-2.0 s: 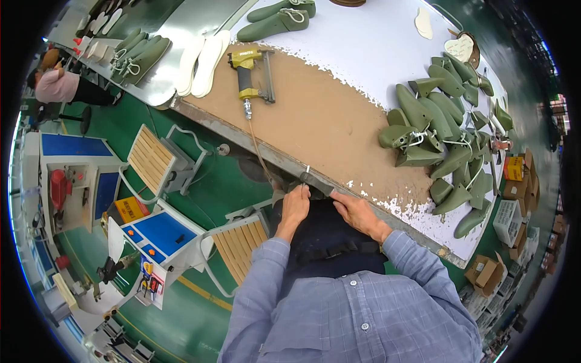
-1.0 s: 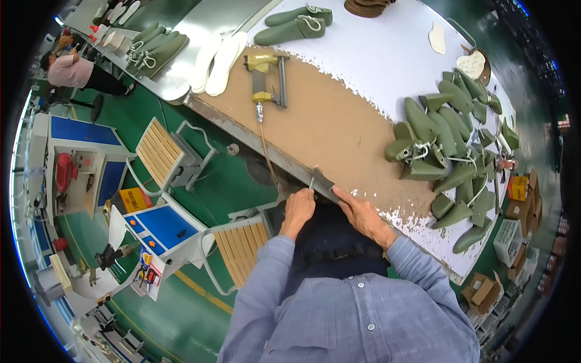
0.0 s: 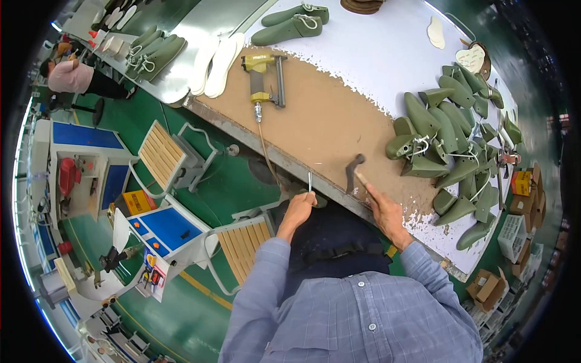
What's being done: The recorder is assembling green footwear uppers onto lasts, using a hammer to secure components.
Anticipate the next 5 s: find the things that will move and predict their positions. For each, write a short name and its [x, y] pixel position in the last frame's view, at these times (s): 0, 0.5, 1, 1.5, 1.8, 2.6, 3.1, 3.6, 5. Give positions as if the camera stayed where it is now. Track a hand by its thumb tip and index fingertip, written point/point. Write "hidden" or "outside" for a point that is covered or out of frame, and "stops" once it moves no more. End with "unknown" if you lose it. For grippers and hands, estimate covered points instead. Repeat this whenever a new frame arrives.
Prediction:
wooden-handled cobbler's hammer: [359, 177] [375, 179] [375, 179] [375, 179] [375, 179] [375, 179] [375, 173] [412, 200] [385, 212]
green shoe last with white cord: [289, 193] [292, 200] [361, 145] [342, 134] [324, 132] [321, 133] [326, 134] [326, 134] [330, 45]
metal locking pin: [310, 181] [372, 184] [408, 106] [439, 117] [394, 134] hidden hidden hidden hidden
left hand: [310, 192]/[310, 200] [352, 215]/[343, 215] [352, 162]/[350, 121] [359, 142]/[373, 116] [341, 147]/[349, 132] [334, 150]/[345, 134] [336, 149]/[345, 135] [336, 149]/[344, 134] [320, 55]/[333, 51]
right hand: [371, 203]/[368, 188] [368, 209]/[333, 189] [407, 111]/[386, 113] [451, 119]/[426, 100] [392, 143]/[395, 143] [347, 142]/[350, 140] [377, 166]/[387, 162] [386, 204]/[405, 200] [411, 163]/[416, 174]

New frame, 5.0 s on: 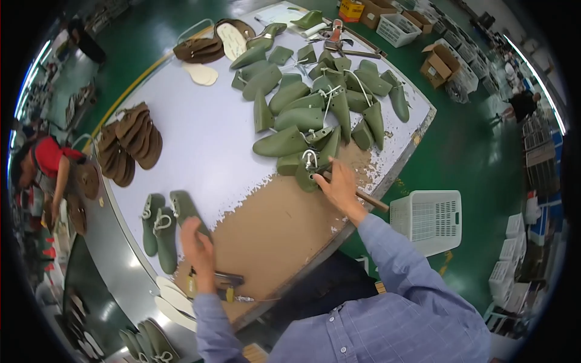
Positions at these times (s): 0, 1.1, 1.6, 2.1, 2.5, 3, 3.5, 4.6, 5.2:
green shoe last with white cord: [307, 176] [272, 184] [300, 180] [296, 181] [291, 186] [291, 201] [292, 213] [297, 216] [287, 232]
metal locking pin: hidden hidden hidden hidden hidden hidden hidden [344, 207] [290, 213]
left hand: [199, 234]/[197, 222] [287, 239]/[283, 225] [269, 208]/[265, 200] [253, 230]/[250, 218] [251, 252]/[247, 236] [278, 236]/[256, 218] [286, 237]/[272, 223] [283, 231]/[274, 220] [303, 242]/[284, 223]
right hand: [320, 172]/[331, 168] [273, 191]/[275, 172] [263, 217]/[261, 214] [252, 242]/[249, 238] [266, 243]/[262, 234] [267, 249]/[265, 245] [278, 242]/[273, 233] [339, 223]/[325, 232] [288, 226]/[292, 224]

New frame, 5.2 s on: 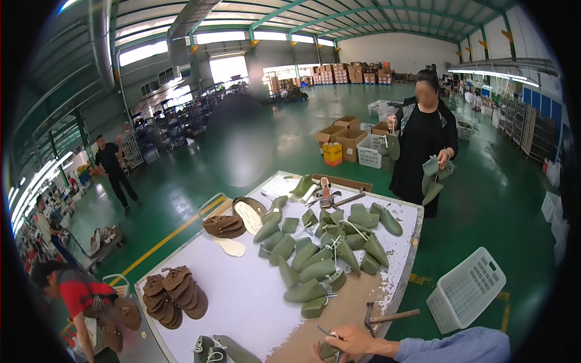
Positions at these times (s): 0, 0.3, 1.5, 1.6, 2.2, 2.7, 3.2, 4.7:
green shoe last with white cord: [330, 349] [337, 353] [347, 346] [348, 345] [338, 357] [339, 362] outside outside
metal locking pin: [327, 333] [330, 336] [360, 326] [361, 327] [364, 326] [371, 327] [375, 316] [361, 352]
left hand: [347, 355]/[326, 344] [345, 352]/[332, 346] [354, 346]/[344, 342] [355, 345]/[344, 340] [354, 348]/[342, 341] outside/[345, 346] outside/[308, 359] [348, 362]/[340, 355]
right hand: [328, 341]/[331, 341] [331, 345]/[335, 344] [356, 335]/[359, 332] [358, 334]/[361, 330] [356, 335]/[359, 335] [362, 334]/[364, 337] [364, 324]/[364, 331] [352, 356]/[358, 353]

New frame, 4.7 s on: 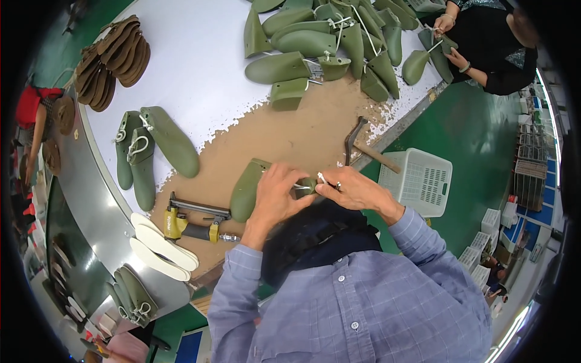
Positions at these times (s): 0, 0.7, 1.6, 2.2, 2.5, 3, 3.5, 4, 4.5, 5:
wooden-handled cobbler's hammer: [365, 150] [365, 150] [365, 150] [365, 150] [365, 150] [365, 150] [363, 147] [366, 139] [362, 166] [357, 172]
green shoe last with white cord: [268, 188] [267, 185] [264, 184] [256, 187] [255, 181] [254, 177] [263, 180] [275, 190] stops
metal locking pin: [333, 186] [339, 189] [342, 176] [343, 190] [356, 147] [295, 164] [305, 203] [332, 195] [332, 178] [336, 181]
left hand: [310, 191]/[305, 175] [318, 196]/[316, 174] [314, 192]/[315, 173] [307, 190]/[310, 169] [260, 176]/[262, 155] [300, 187]/[306, 175] [308, 213]/[306, 211] [335, 208]/[340, 207] [334, 185]/[334, 185] [339, 187]/[338, 188]
right hand: [320, 187]/[328, 185] [330, 188]/[337, 184] [321, 189]/[332, 202] [327, 190]/[335, 186] [363, 160]/[365, 176] [305, 188]/[301, 190] [369, 168]/[371, 148] [382, 156]/[375, 142] [379, 177]/[370, 167] [374, 177]/[363, 171]

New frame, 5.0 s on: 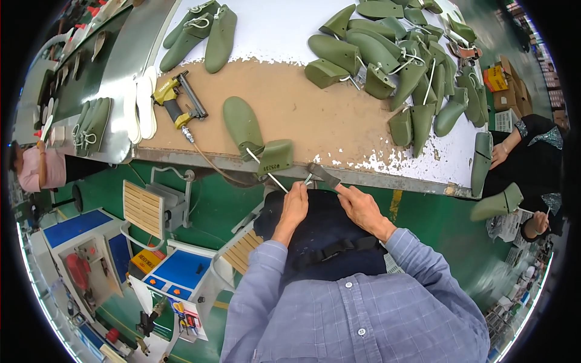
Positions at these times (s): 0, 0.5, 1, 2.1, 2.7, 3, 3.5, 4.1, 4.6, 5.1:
wooden-handled cobbler's hammer: [329, 180] [336, 168] [330, 172] [339, 179] [332, 177] [330, 186] [328, 173] [342, 184] [333, 170] [355, 139]
metal locking pin: [308, 179] [306, 166] [309, 170] [313, 175] [316, 174] [314, 176] [315, 171] [316, 173] [316, 166] [391, 127]
left hand: [305, 185]/[304, 188] [303, 179]/[305, 189] [306, 178]/[307, 192] [312, 182]/[313, 191] [316, 181]/[312, 189] [316, 181]/[313, 190] [316, 178]/[313, 188] [316, 180]/[314, 191] [316, 181]/[314, 192] [323, 177]/[312, 149]
right hand: [340, 199]/[334, 183] [344, 193]/[341, 175] [341, 192]/[338, 184] [345, 199]/[343, 187] [345, 196]/[340, 186] [346, 201]/[336, 187] [347, 197]/[340, 185] [349, 198]/[345, 189] [347, 191]/[342, 176] [353, 138]/[338, 140]

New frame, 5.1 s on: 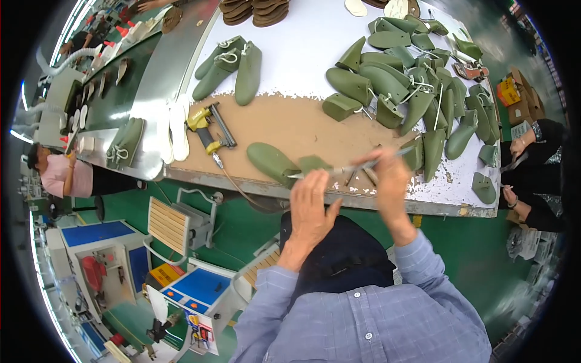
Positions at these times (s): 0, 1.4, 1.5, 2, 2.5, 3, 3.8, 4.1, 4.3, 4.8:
wooden-handled cobbler's hammer: [365, 169] [365, 169] [365, 169] [365, 169] [365, 169] [365, 169] [353, 153] [352, 163] [359, 151] [355, 128]
green shoe last with white cord: [283, 167] [289, 138] [289, 138] [289, 139] [289, 137] [288, 137] [292, 141] [290, 140] stops
metal locking pin: [396, 154] [324, 153] [323, 152] [322, 150] hidden hidden hidden hidden hidden hidden
left hand: [340, 202]/[329, 177] [306, 157]/[311, 140] stops
right hand: [363, 165]/[351, 168] [326, 155]/[330, 156] [325, 155]/[329, 156] [320, 156]/[328, 158] [320, 147]/[325, 147] [318, 150]/[329, 127] [349, 171]/[360, 158] [340, 180]/[348, 170] [354, 164]/[361, 155] [320, 129]/[318, 131]

